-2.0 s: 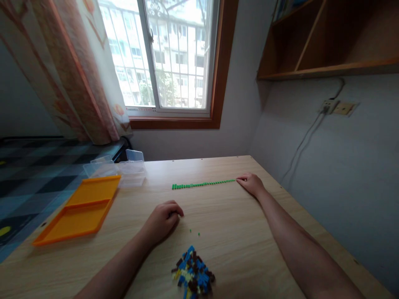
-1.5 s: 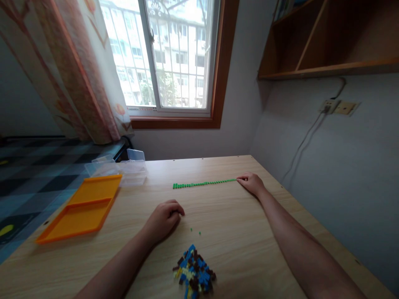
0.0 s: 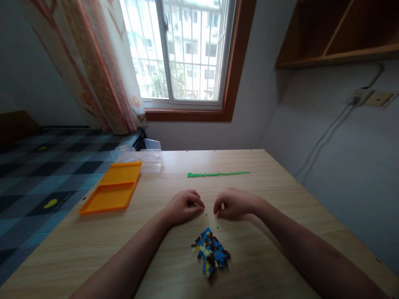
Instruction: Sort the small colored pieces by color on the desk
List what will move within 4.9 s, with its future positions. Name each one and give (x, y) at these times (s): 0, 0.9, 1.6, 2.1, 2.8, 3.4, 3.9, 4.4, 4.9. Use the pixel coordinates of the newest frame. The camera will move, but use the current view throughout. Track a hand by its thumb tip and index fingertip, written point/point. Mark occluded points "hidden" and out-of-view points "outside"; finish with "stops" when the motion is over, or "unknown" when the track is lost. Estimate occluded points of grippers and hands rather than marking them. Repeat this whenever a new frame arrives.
tiny green brick: (218, 228) (218, 229) (230, 189) (253, 172) (251, 171) stops
right hand: (221, 215)/(215, 216) (220, 230)/(219, 228) (233, 190)/(231, 192) (253, 172)/(252, 173) (252, 172)/(250, 172) stops

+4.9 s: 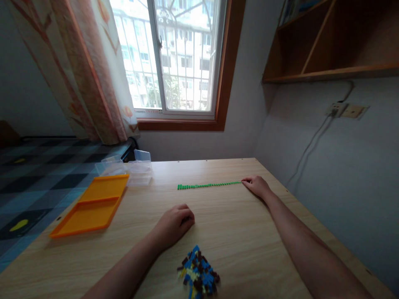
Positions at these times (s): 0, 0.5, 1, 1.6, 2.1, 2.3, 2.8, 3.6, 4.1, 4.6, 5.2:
tiny green brick: hidden hidden hidden hidden (193, 224) (193, 224) (193, 224) (201, 218) (215, 203) (254, 196) (253, 194)
left hand: (192, 221)/(193, 225) (192, 221)/(193, 225) (193, 220)/(194, 224) (191, 216)/(195, 218) (184, 215)/(193, 216) (184, 217)/(192, 218) (184, 220)/(193, 225) (179, 213)/(186, 216) stops
right hand: (243, 182)/(242, 182) (243, 182)/(242, 182) (244, 182)/(242, 180) (244, 182)/(243, 180) (244, 183)/(243, 182) (244, 181)/(243, 182) (210, 206)/(208, 207) (204, 220)/(202, 221) (218, 205)/(216, 206) (257, 200)/(257, 200) (257, 196)/(253, 195)

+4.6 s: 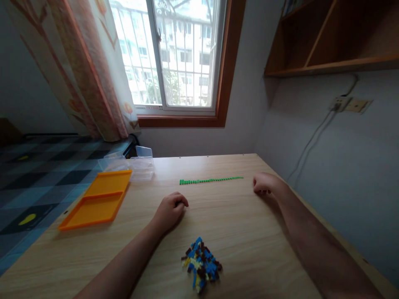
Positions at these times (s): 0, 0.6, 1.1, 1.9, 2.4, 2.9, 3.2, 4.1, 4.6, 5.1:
tiny green brick: (254, 190) (253, 189) (244, 184) (245, 171) (246, 176) stops
left hand: (181, 205)/(187, 208) (181, 206)/(187, 208) (181, 206)/(187, 208) (180, 206)/(187, 209) (180, 206)/(187, 209) (180, 206)/(187, 209) (180, 206)/(187, 208) (181, 205)/(187, 208) (181, 204)/(187, 205) (188, 213)/(193, 213)
right hand: (258, 194)/(258, 194) (257, 190)/(254, 190) (246, 187)/(246, 187) (247, 173)/(247, 174) (248, 177)/(246, 177) (248, 177)/(245, 177) (247, 177)/(244, 177) (247, 177)/(244, 177) (250, 175)/(251, 180) (227, 197)/(235, 208)

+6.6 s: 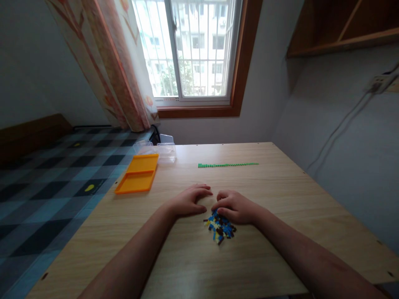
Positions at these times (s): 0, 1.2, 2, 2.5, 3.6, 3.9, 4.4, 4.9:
thin brown brick: hidden hidden hidden (208, 207) (207, 208) (207, 208) (207, 206) (205, 200)
thin brown brick: hidden hidden hidden hidden (210, 209) (210, 209) (208, 208) (208, 201)
left hand: (205, 211)/(213, 195) (206, 222)/(214, 196) (205, 205)/(212, 196) (201, 204)/(206, 200) (202, 200)/(202, 202) (201, 203)/(203, 206) (208, 213)/(204, 207) (206, 204)/(208, 199)
right hand: (218, 212)/(212, 213) (219, 211)/(215, 214) (217, 211)/(212, 213) (218, 208)/(212, 210) (218, 207)/(215, 212) (217, 210)/(214, 213) (216, 211)/(210, 210) (218, 203)/(213, 204)

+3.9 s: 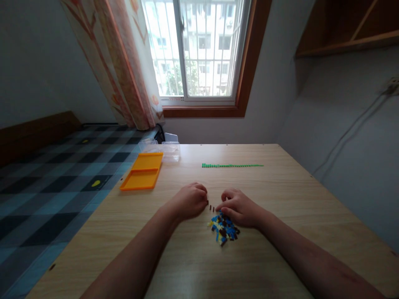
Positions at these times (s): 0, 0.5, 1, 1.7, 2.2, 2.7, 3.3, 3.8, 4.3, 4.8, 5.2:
thin brown brick: (210, 208) (210, 206) (208, 199) hidden hidden hidden hidden hidden hidden hidden hidden
thin brown brick: (213, 209) (212, 208) (212, 201) hidden hidden hidden hidden hidden hidden hidden hidden
chunky brown brick: hidden hidden hidden (227, 213) (229, 213) (223, 199) (223, 197) stops
left hand: (205, 202)/(207, 206) (211, 213)/(207, 207) (209, 203)/(211, 199) (211, 199)/(211, 199) (214, 200)/(218, 201) (215, 203)/(222, 202) (215, 203)/(224, 202) (212, 200)/(212, 201) (216, 218)/(223, 219) (218, 217)/(223, 220) (210, 203)/(210, 204)
right hand: (221, 211)/(218, 213) (220, 211)/(214, 210) (221, 203)/(217, 204) (231, 215)/(225, 216) (235, 214)/(229, 216) (229, 199)/(224, 199) (228, 201)/(225, 202) (228, 202)/(222, 199) (231, 219)/(224, 221) (232, 217)/(225, 219) (233, 216)/(225, 218)

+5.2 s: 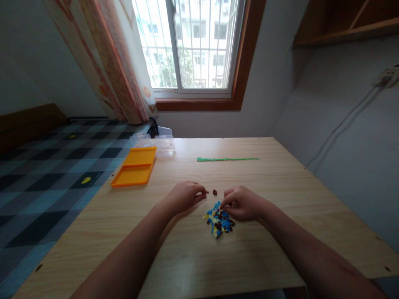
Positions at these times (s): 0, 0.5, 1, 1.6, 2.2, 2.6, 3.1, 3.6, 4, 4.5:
left hand: (205, 197)/(205, 198) (207, 193)/(208, 194) (214, 213)/(216, 214) (212, 206)/(211, 209) (203, 197)/(204, 198) (207, 199)/(207, 201) (215, 215)/(222, 216) (221, 212)/(224, 213) (224, 207)/(221, 208) (209, 192)/(210, 180)
right hand: (227, 210)/(220, 212) (227, 211)/(220, 213) (225, 212)/(219, 214) (225, 211)/(221, 212) (226, 205)/(223, 207) (227, 206)/(224, 208) (229, 207)/(224, 209) (233, 195)/(228, 198) (227, 193)/(217, 193) (227, 193)/(222, 190)

